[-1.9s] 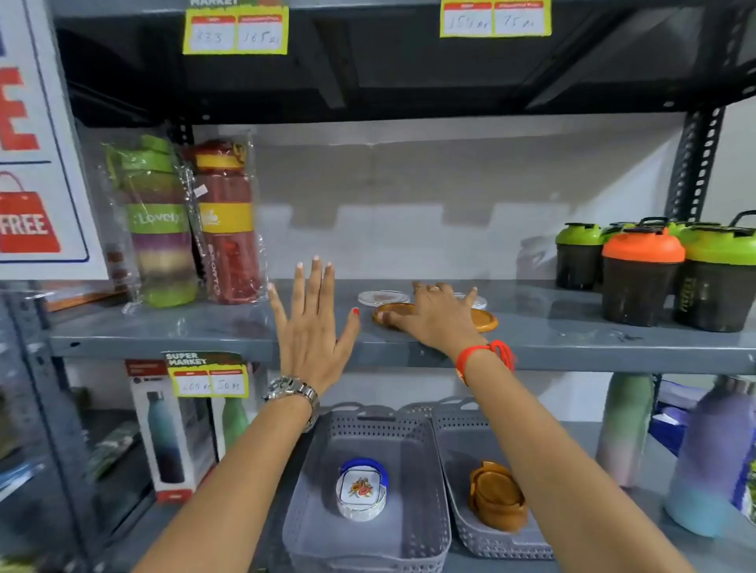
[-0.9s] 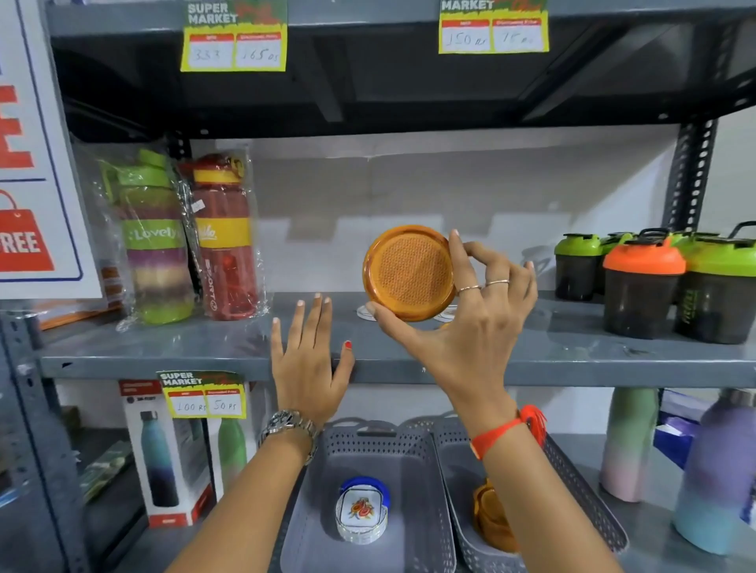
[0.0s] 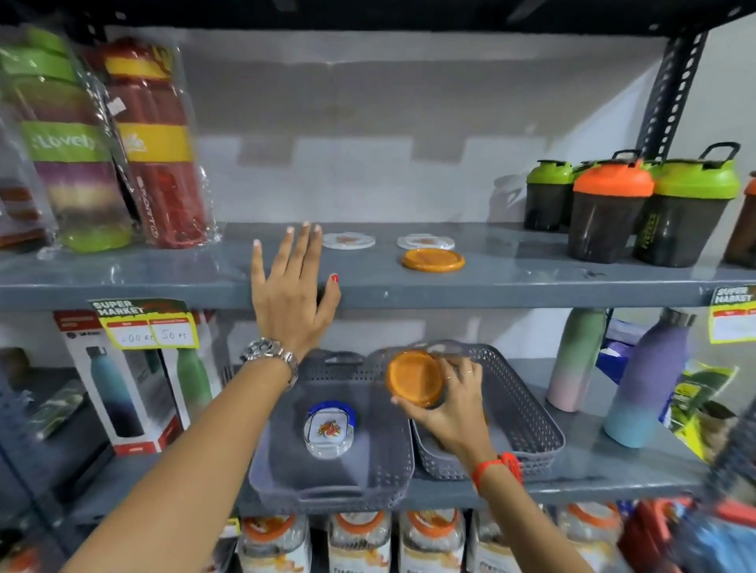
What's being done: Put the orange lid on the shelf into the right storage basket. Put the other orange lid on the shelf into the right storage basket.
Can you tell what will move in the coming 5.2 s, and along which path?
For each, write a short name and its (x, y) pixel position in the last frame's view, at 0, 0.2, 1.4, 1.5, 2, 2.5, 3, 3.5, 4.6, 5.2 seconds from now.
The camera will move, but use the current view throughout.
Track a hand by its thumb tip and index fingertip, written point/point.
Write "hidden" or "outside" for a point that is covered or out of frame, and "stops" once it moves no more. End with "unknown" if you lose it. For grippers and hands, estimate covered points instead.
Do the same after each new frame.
round orange lid: (416, 378) (452, 395) (458, 413) (458, 413) (458, 413) (458, 413) (458, 413) hidden hidden hidden
round orange lid: (432, 260) (432, 260) (432, 260) (429, 259) (417, 224) (420, 116) (416, 244) (443, 383) (453, 414) (456, 415)
right hand: (395, 397)/(428, 363) (432, 398)/(470, 393) (425, 256)/(448, 246) (418, 253)/(460, 234) (388, 240)/(438, 209) (373, 160)/(467, 90) (380, 279)/(443, 222) (423, 392)/(458, 381) (439, 415)/(464, 407) (455, 317)/(434, 301)

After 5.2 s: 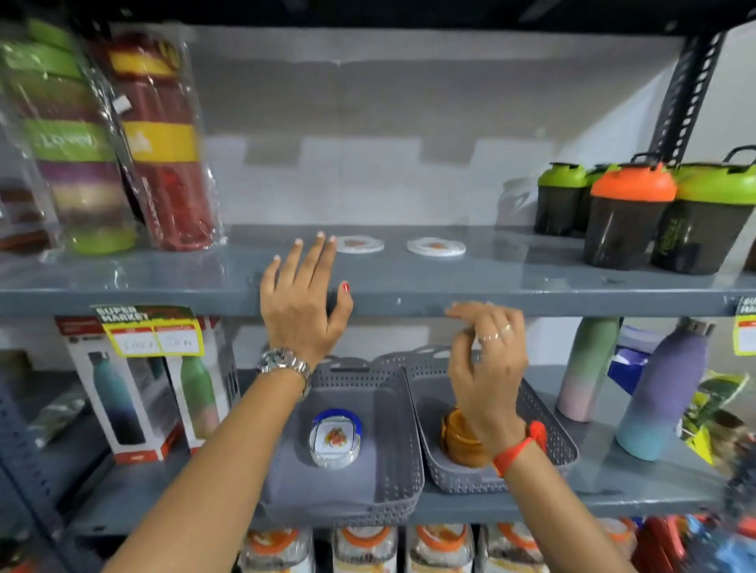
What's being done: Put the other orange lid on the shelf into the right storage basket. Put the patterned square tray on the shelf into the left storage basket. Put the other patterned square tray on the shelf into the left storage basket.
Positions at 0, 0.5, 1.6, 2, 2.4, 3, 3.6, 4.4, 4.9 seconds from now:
white floral patterned tray: (436, 247) (437, 248) (443, 149) (396, 346) (344, 455) (328, 436) (330, 429) stops
white floral patterned tray: (357, 243) (357, 243) (357, 243) (357, 243) (357, 243) (357, 243) (357, 243) (356, 246) (362, 212)
right hand: (471, 326)/(449, 309) (410, 251)/(439, 237) (390, 219)/(526, 112) (375, 409)/(429, 295) (323, 471)/(351, 442) (311, 469)/(333, 393) (328, 402)/(331, 372) (333, 249)/(361, 232) (341, 234)/(387, 186)

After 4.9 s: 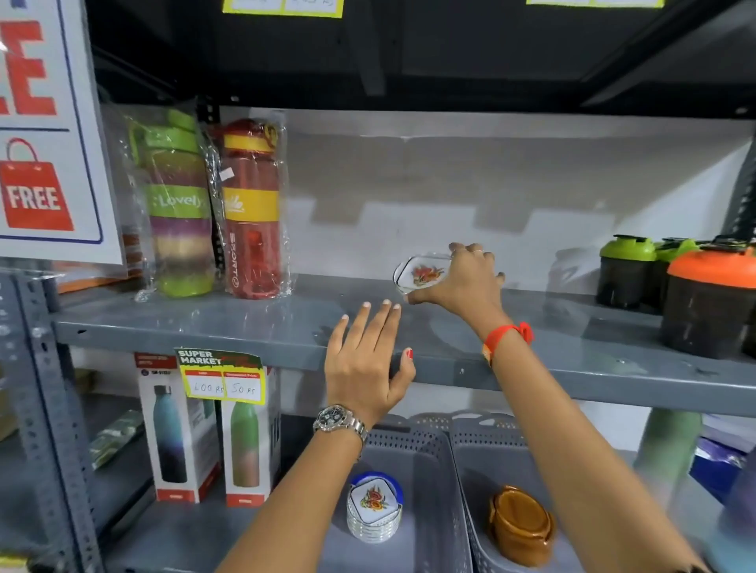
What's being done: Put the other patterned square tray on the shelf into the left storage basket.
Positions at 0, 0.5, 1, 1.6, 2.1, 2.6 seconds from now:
white floral patterned tray: (425, 275) (504, 263) (479, 428) (368, 506) stops
right hand: (403, 296)/(450, 251) (451, 325)/(554, 216) (456, 514)/(500, 386) (342, 523)/(385, 500) (339, 527)/(381, 458) (359, 539)/(367, 484)

